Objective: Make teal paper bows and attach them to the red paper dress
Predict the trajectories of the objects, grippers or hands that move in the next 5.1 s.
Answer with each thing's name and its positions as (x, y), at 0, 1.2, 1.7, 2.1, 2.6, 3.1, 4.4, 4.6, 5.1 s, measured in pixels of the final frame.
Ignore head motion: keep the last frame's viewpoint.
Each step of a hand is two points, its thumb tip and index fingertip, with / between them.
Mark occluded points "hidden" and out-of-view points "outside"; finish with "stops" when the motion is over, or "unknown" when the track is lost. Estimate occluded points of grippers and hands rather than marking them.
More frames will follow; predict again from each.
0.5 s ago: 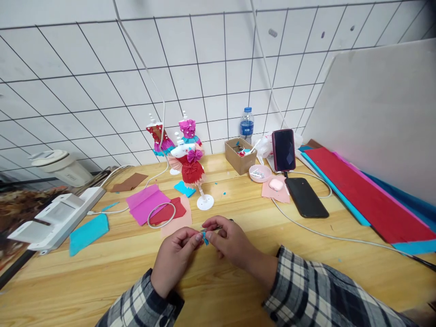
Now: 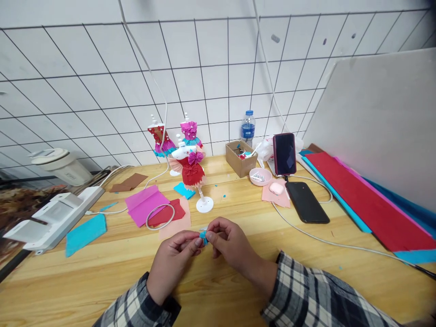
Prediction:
small teal paper bow: (204, 237) (207, 241) (204, 236) (203, 234) (204, 244) (201, 237) (192, 235) (192, 235) (198, 240)
black thread snips: (205, 230) (205, 230) (205, 230) (205, 230) (205, 230) (205, 230) (212, 227) (199, 233) (199, 241)
left hand: (205, 241)/(204, 240) (206, 242)/(205, 245) (209, 244)/(209, 248) (206, 243)/(204, 250) (205, 242)/(202, 245) (198, 235)/(201, 231) (194, 236)/(193, 238) (194, 237)/(196, 237) (199, 243)/(200, 244)
right hand: (204, 234)/(208, 235) (205, 233)/(209, 236) (205, 235)/(206, 233) (205, 242)/(204, 241) (209, 246)/(205, 240) (207, 238)/(203, 239) (219, 232)/(217, 232) (210, 234)/(209, 242) (204, 244)/(206, 252)

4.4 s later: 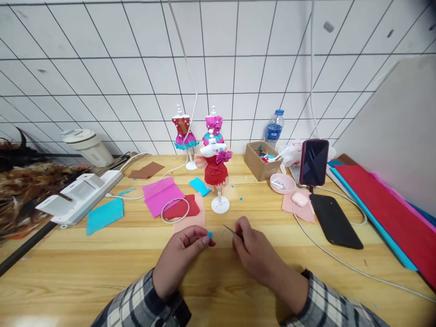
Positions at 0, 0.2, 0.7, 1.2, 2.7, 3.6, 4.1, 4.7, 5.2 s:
small teal paper bow: (210, 236) (211, 236) (216, 242) (216, 244) (215, 250) (218, 242) (221, 248) (221, 246) (220, 250)
black thread snips: (233, 232) (222, 238) (220, 245) hidden hidden (257, 231) stops
left hand: (213, 238)/(211, 239) (213, 238)/(214, 238) (218, 246)/(217, 247) (217, 250)/(218, 249) (217, 251)/(216, 251) (220, 245)/(214, 235) (224, 253)/(216, 239) (224, 252)/(211, 235) (221, 248)/(218, 250)
right hand: (236, 237)/(234, 235) (229, 238)/(227, 246) (222, 247)/(222, 255) (221, 249)/(221, 257) (218, 250)/(224, 257) (225, 242)/(223, 240) (222, 244)/(224, 245) (221, 248)/(223, 249) (224, 250)/(225, 250)

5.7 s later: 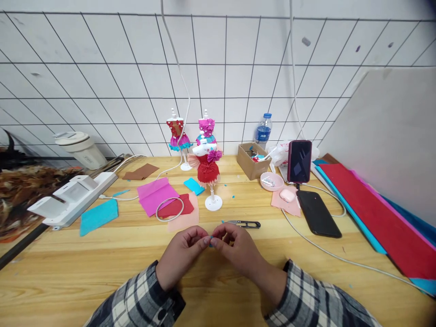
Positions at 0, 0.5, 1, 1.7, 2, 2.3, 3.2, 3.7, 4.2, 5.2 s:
left hand: (214, 237)/(208, 244) (211, 232)/(208, 240) (213, 241)/(209, 246) (210, 235)/(206, 240) (213, 239)/(209, 242) (211, 237)/(210, 235) (216, 240)/(213, 244) (214, 240)/(209, 248) (214, 242)/(211, 246) (216, 244)/(214, 247)

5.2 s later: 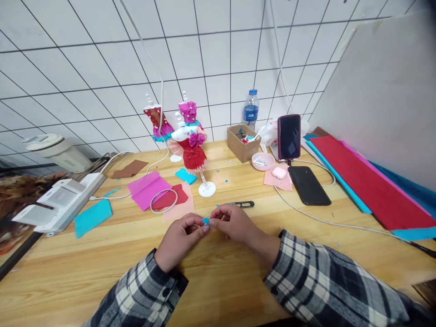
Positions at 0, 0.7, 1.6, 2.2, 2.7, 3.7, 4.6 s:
small teal paper bow: (206, 222) (208, 223) (209, 224) (210, 225) (208, 233) (207, 227) (203, 234)
left hand: (210, 227)/(210, 230) (207, 226)/(207, 230) (209, 227)/(207, 231) (210, 226)/(210, 229) (208, 232)/(208, 237) (204, 226)/(205, 227) (210, 236)/(202, 235)
right hand: (210, 222)/(210, 222) (209, 228)/(208, 219) (209, 230)/(203, 217) (210, 220)/(209, 219) (209, 229)/(206, 229) (213, 224)/(209, 224) (219, 207)/(220, 206)

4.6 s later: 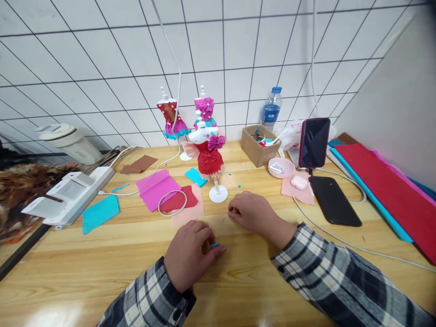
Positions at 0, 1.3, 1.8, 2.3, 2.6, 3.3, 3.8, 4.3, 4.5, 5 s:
small teal paper bow: (214, 245) (221, 237) (221, 241) stops
thin teal paper strip: (239, 186) (239, 188) (238, 188) (239, 196) (238, 198) (221, 243) (216, 234) (213, 232) (209, 228) (214, 235)
left hand: (221, 248)/(213, 246) (219, 244)/(222, 242) (217, 235)/(218, 239) (214, 231)/(215, 235) (216, 232)/(217, 236) (223, 246)/(220, 247) (216, 238)/(213, 244) (202, 223)/(200, 225) (196, 217)/(193, 219) (210, 231)/(208, 232)
right hand: (231, 215)/(232, 214) (242, 186)/(240, 186) (241, 188)/(238, 187) (241, 192)/(239, 191) (238, 197)/(238, 198) (222, 247)/(225, 242) (224, 249)/(216, 235) (227, 243)/(221, 237) (227, 239)/(223, 236) (245, 243)/(226, 227)

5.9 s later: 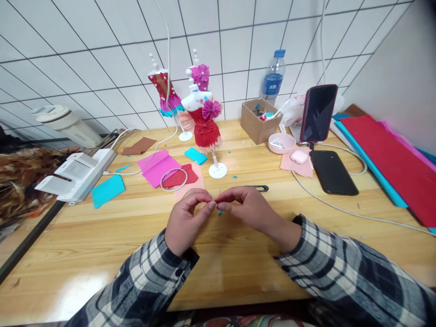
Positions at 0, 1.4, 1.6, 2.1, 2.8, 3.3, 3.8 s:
small teal paper bow: (219, 212) (215, 198) stops
right hand: (217, 207)/(214, 202) (219, 199)/(221, 201) stops

